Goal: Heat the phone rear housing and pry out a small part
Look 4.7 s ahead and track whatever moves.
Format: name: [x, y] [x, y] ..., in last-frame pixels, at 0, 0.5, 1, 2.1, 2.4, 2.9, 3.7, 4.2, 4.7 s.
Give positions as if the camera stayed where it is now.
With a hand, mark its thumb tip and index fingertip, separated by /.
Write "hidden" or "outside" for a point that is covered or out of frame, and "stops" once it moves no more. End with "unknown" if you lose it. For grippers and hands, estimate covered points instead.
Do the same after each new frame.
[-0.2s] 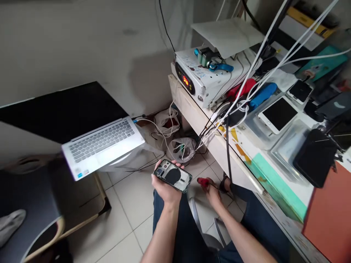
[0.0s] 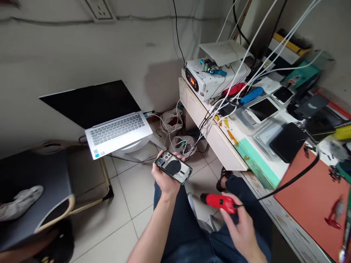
phone rear housing: [173, 167] [236, 220] [245, 204] [254, 197] [249, 193] stops
red heat gun: [219, 202] outside outside outside outside outside outside outside outside
left hand: [156, 161]/[164, 151] [206, 230]/[215, 188] [233, 214]/[224, 169] [249, 210]/[233, 179] [247, 203]/[229, 175] stops
right hand: [224, 207]/[227, 193] outside outside outside outside outside outside outside outside

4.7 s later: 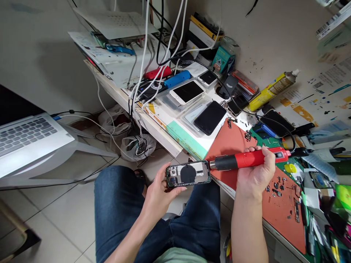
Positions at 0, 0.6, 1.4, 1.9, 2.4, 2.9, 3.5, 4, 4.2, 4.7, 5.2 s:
left hand: [184, 185]/[170, 164] [184, 185]/[171, 164] [184, 185]/[170, 164] [184, 185]/[170, 164] [184, 185]/[170, 164] [184, 185]/[170, 164] [183, 183]/[173, 170] [183, 183]/[178, 182] stops

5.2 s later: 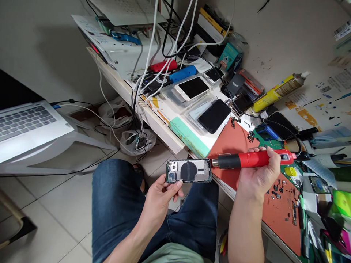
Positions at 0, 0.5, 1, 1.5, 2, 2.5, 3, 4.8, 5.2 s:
red heat gun: [252, 159] [253, 162] [252, 162] [252, 160] [252, 162] [252, 163] [252, 160] [232, 161] [245, 159]
right hand: [269, 149]/[270, 152] [271, 151]/[272, 154] [270, 150]/[271, 153] [270, 148]/[270, 151] [272, 149]/[272, 153] [270, 151]/[271, 155] [270, 148]/[271, 152] outside [289, 150]/[283, 147]

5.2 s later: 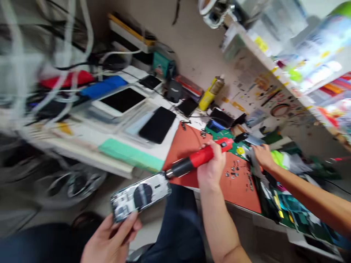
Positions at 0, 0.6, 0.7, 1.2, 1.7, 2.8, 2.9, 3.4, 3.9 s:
right hand: [225, 138]/[223, 137] [209, 142]/[214, 146] [210, 143]/[215, 147] [211, 144]/[216, 147] [210, 144]/[214, 147] [211, 143]/[215, 146] stops

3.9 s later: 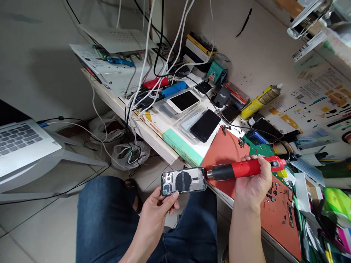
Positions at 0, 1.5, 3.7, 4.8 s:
phone rear housing: [184, 181] [183, 181] [129, 200] [233, 161]
red heat gun: [245, 169] [244, 165] [146, 158] hidden
left hand: [180, 191]/[175, 191] [179, 190]/[175, 190] [119, 181]/[131, 175] [222, 143]/[229, 137]
right hand: [259, 155]/[261, 158] [272, 153]/[263, 155] [145, 166]/[149, 163] [253, 181]/[247, 185]

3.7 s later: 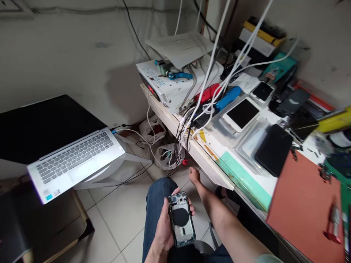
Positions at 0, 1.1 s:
phone rear housing: [181, 218] outside
left hand: [172, 197]/[178, 187] outside
right hand: [184, 171]/[187, 168] outside/[344, 246]

